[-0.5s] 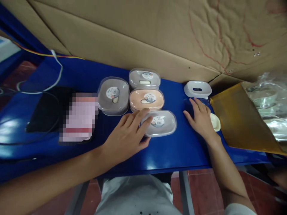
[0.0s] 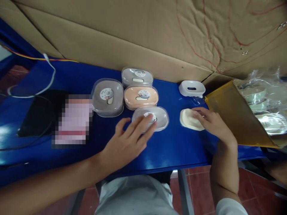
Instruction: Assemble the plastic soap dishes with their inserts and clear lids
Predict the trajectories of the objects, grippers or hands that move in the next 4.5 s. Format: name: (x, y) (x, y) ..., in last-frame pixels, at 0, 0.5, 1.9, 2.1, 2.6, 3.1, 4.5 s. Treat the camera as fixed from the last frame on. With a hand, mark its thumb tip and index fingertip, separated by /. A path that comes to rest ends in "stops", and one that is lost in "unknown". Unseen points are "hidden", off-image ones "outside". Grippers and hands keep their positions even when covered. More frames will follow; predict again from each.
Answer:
clear lid with sticker: (151, 118) (143, 119) (143, 119) (143, 119) (143, 119) (152, 125) (190, 122)
gray slotted soap dish insert: (151, 120) (143, 121) (143, 121) (143, 121) (143, 121) (153, 127) (160, 132)
clear lid with sticker: (141, 96) (141, 96) (141, 96) (141, 96) (141, 96) (141, 96) (155, 99)
clear lid with sticker: (198, 100) hidden (194, 128) (176, 136) (171, 137) (206, 93) (206, 93)
gray slotted soap dish insert: (192, 88) (191, 95) (172, 139) (172, 140) (171, 140) (209, 98) (209, 98)
cream soap dish base: (192, 119) (181, 124) (174, 138) (174, 138) hidden hidden hidden
left hand: (143, 137)/(156, 126) (153, 154)/(165, 144) (152, 151)/(164, 147) (153, 148)/(163, 143) (152, 149)/(156, 146) (151, 138)/(154, 127) (123, 101)/(120, 88)
right hand: (195, 112)/(194, 110) (187, 104)/(186, 97) (192, 138)/(194, 123) (181, 151)/(176, 139) (172, 148)/(169, 135) (156, 144)/(150, 120) (159, 104)/(153, 93)

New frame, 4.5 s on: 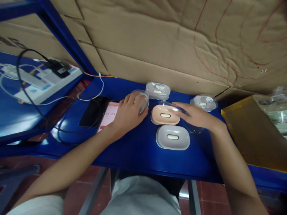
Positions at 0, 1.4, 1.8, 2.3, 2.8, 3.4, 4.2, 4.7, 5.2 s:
clear lid with sticker: (140, 100) (138, 92) stops
gray slotted soap dish insert: (141, 106) (148, 108) (152, 106) (150, 96) (150, 97) (145, 94) stops
clear lid with sticker: (158, 90) (172, 87) (167, 89) (161, 91) stops
gray slotted soap dish insert: (158, 93) (158, 93) (166, 95) (180, 91) (192, 100) stops
clear lid with sticker: (173, 108) hidden (195, 104) stops
peach slotted soap dish insert: (165, 115) (165, 115) (165, 115) (165, 115) (165, 115) (165, 115) (180, 118) (185, 125) (184, 126)
clear lid with sticker: (204, 102) (204, 102) (204, 102) (204, 102) (212, 106) (211, 105) hidden hidden hidden
gray slotted soap dish insert: (204, 105) (204, 105) (204, 105) (204, 105) (204, 105) (204, 105) (212, 110) (218, 110) (216, 114)
left hand: (146, 107)/(145, 97) (151, 119)/(153, 112) (151, 115)/(153, 108) (150, 110)/(153, 102) (150, 110)/(153, 101) (166, 138)/(170, 130) (174, 124)/(173, 123) (179, 115)/(179, 118) (184, 135)/(183, 128)
right hand: (175, 112)/(170, 103) (179, 93)/(176, 85) (165, 102)/(164, 98) (187, 87)/(183, 91) (216, 110)/(209, 100) (216, 110)/(214, 107) (213, 111)/(209, 107) (204, 114)/(198, 111) (193, 113)/(192, 102)

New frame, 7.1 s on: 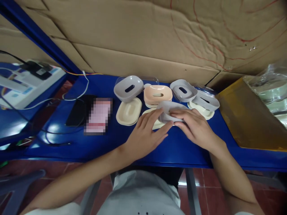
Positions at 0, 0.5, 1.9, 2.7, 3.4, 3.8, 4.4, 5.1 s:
gray slotted soap dish insert: (173, 111) (202, 86) (203, 90) stops
cream soap dish base: hidden (161, 115) (183, 112) stops
clear lid with sticker: (120, 83) (120, 83) (120, 83) (120, 83) (120, 83) (124, 86) (142, 128) (143, 126)
gray slotted soap dish insert: (129, 88) (129, 88) (129, 88) (136, 112) (137, 123) (141, 130) stops
cream soap dish base: (129, 112) (129, 112) (135, 117) (137, 126) (137, 127) (141, 131) hidden hidden
cream soap dish base: (153, 118) (157, 121) (159, 127) (166, 120) stops
left hand: (165, 133)/(171, 123) (162, 131)/(164, 126) (127, 127)/(138, 123) (130, 124)/(133, 109) (138, 136)/(140, 119) (137, 93)/(126, 81) (134, 145)/(146, 130) (140, 141)/(147, 126)
right hand: (175, 125)/(171, 117) (201, 96)/(200, 89) (161, 129)/(156, 124) (164, 125)/(158, 118) (151, 134)/(146, 129) (153, 138)/(150, 135) (155, 139)/(146, 126) (154, 137)/(146, 128)

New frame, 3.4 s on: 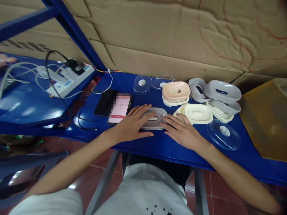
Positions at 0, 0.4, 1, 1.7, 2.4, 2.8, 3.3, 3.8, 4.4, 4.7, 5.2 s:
clear lid with sticker: (224, 134) (224, 134) (224, 134) (224, 134) (224, 134) (224, 134) (224, 134) (224, 134) (213, 143) (203, 138) (224, 130)
clear lid with sticker: (142, 84) (142, 83) (159, 123) (159, 121) (157, 118) (148, 95) (144, 95) stops
gray slotted soap dish insert: (153, 118) (157, 124) (159, 125) (158, 124) (157, 121) (148, 97) (145, 97) stops
peach slotted soap dish insert: (176, 91) (176, 91) (176, 91) (176, 91) (176, 91) (176, 91) (177, 93) (162, 138) (169, 144) (169, 144) (157, 128)
left hand: (153, 130)/(156, 114) (153, 90)/(144, 78) (149, 137)/(162, 125) (155, 135)/(163, 121) (156, 129)/(162, 117) (152, 104)/(155, 91) (172, 101)/(173, 99) (152, 151)/(158, 147) (158, 153)/(162, 146) (158, 151)/(164, 139) (149, 139)/(149, 133)
right hand: (166, 130)/(161, 124) (168, 133)/(165, 131) (169, 135)/(163, 120) (169, 133)/(162, 123) (169, 132)/(163, 120) (197, 111)/(193, 109) (189, 118)/(185, 113) (210, 118)/(206, 109) (207, 153)/(217, 136) (198, 150)/(208, 134) (201, 126)/(198, 116)

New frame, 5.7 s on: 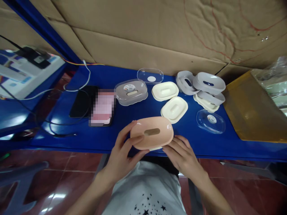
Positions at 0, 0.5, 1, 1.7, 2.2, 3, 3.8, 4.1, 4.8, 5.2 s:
clear lid with sticker: (211, 121) (211, 121) (208, 122) (164, 138) (159, 138) (160, 139) (139, 117) (136, 111) stops
cream soap dish base: (155, 143) (156, 138) (158, 138) hidden hidden hidden hidden hidden hidden hidden
gray slotted soap dish insert: (187, 82) (187, 82) (187, 82) (187, 82) (187, 82) (187, 82) (187, 82) (187, 82) (185, 120) (178, 117)
peach slotted soap dish insert: (152, 132) (156, 136) (158, 137) (164, 140) (161, 140) (162, 141) (140, 119) (137, 112) stops
cream soap dish base: (174, 109) (174, 109) (174, 109) (174, 109) (174, 109) (174, 109) (174, 112) (170, 119) (168, 135) (166, 139)
left hand: (144, 146)/(143, 139) (151, 149)/(150, 142) (149, 150)/(153, 143) (156, 153)/(156, 128) (153, 152)/(157, 131) (155, 154)/(159, 132) (137, 130)/(131, 112) (149, 135)/(155, 121) (158, 148)/(158, 145) (156, 150)/(158, 142)
right hand: (168, 152)/(158, 150) (170, 147)/(164, 137) (208, 136)/(210, 124) (171, 156)/(167, 140) (166, 154)/(160, 140) (172, 155)/(160, 145) (177, 132)/(172, 119) (184, 123)/(178, 110) (205, 122)/(197, 119) (196, 120)/(196, 107)

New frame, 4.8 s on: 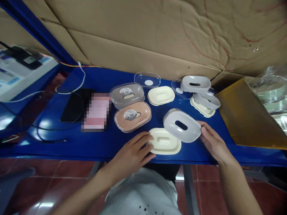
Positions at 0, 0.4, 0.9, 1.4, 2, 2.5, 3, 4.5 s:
gray slotted soap dish insert: (182, 125) (175, 121) (164, 141) (164, 142) stops
cream soap dish base: (164, 141) (162, 147) (162, 150) (163, 144) (163, 143) (163, 142) (163, 143) hidden
clear lid with sticker: hidden (207, 90) (207, 90) (207, 90) (207, 90) (204, 90) hidden (156, 142)
gray slotted soap dish insert: (207, 100) (207, 100) (207, 100) (207, 100) (203, 104) (202, 108) stops
left hand: (154, 154)/(154, 150) (151, 157)/(154, 148) (151, 153)/(156, 137) (153, 154)/(158, 142) (152, 152)/(158, 142) (151, 152)/(158, 141) (152, 151)/(158, 141) (152, 154)/(154, 129)
right hand: (201, 127)/(193, 123) (192, 124)/(192, 111) (176, 155)/(169, 144) (178, 147)/(173, 132) (209, 108)/(207, 103) (202, 89)/(205, 84) unknown

